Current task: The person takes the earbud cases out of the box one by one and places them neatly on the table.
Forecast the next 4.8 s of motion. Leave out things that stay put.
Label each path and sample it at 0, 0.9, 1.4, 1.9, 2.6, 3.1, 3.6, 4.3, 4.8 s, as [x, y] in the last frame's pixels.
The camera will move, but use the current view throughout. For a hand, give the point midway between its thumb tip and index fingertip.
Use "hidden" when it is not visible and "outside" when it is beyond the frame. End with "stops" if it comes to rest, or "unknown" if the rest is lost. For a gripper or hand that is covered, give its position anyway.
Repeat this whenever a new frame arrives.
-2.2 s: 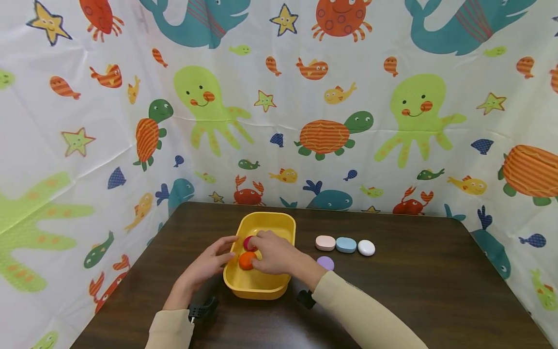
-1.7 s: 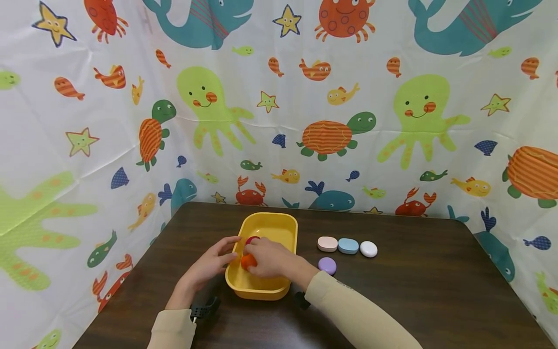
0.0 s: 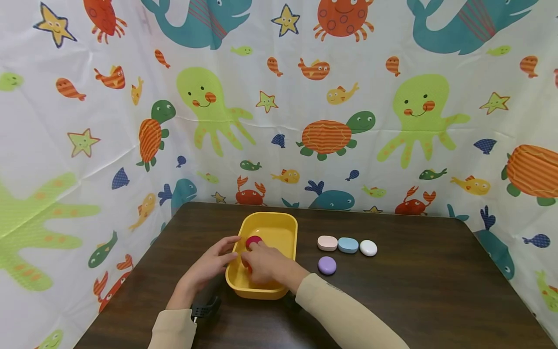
round orange earbud case: [248, 269] [257, 262] [266, 258] [284, 251] [315, 245] [333, 248] [343, 253] [344, 264] [343, 266]
right hand: [232, 272] [238, 266] [246, 261] [263, 253] [293, 246] [312, 247] [321, 253] [323, 263] [322, 265]

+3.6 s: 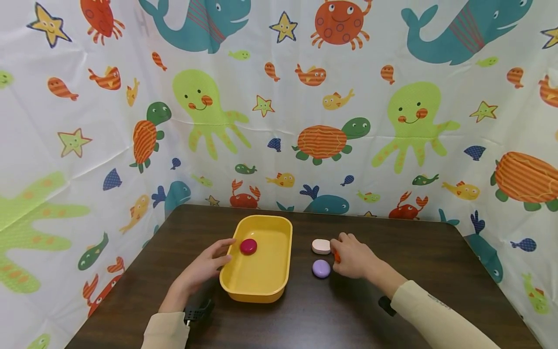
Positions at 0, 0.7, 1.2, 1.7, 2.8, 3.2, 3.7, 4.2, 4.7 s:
round orange earbud case: [337, 257] [339, 268] [338, 270] hidden hidden [346, 271] stops
right hand: [316, 256] [318, 267] [317, 269] [310, 256] [271, 249] [259, 249] [246, 245] [236, 241] [232, 248]

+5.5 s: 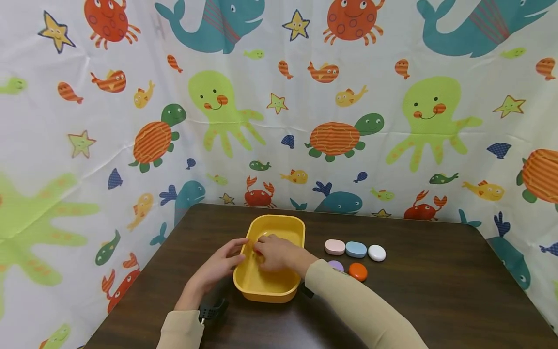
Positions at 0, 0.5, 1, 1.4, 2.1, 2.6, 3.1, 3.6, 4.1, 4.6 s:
round magenta earbud case: [260, 254] [260, 257] [260, 259] [262, 261] [270, 258] [275, 257] [290, 255] [303, 255] [322, 251] [343, 250]
right hand: [241, 257] [241, 260] [244, 263] [248, 265] [251, 261] [255, 259] [269, 257] [282, 256] [299, 252] [320, 250]

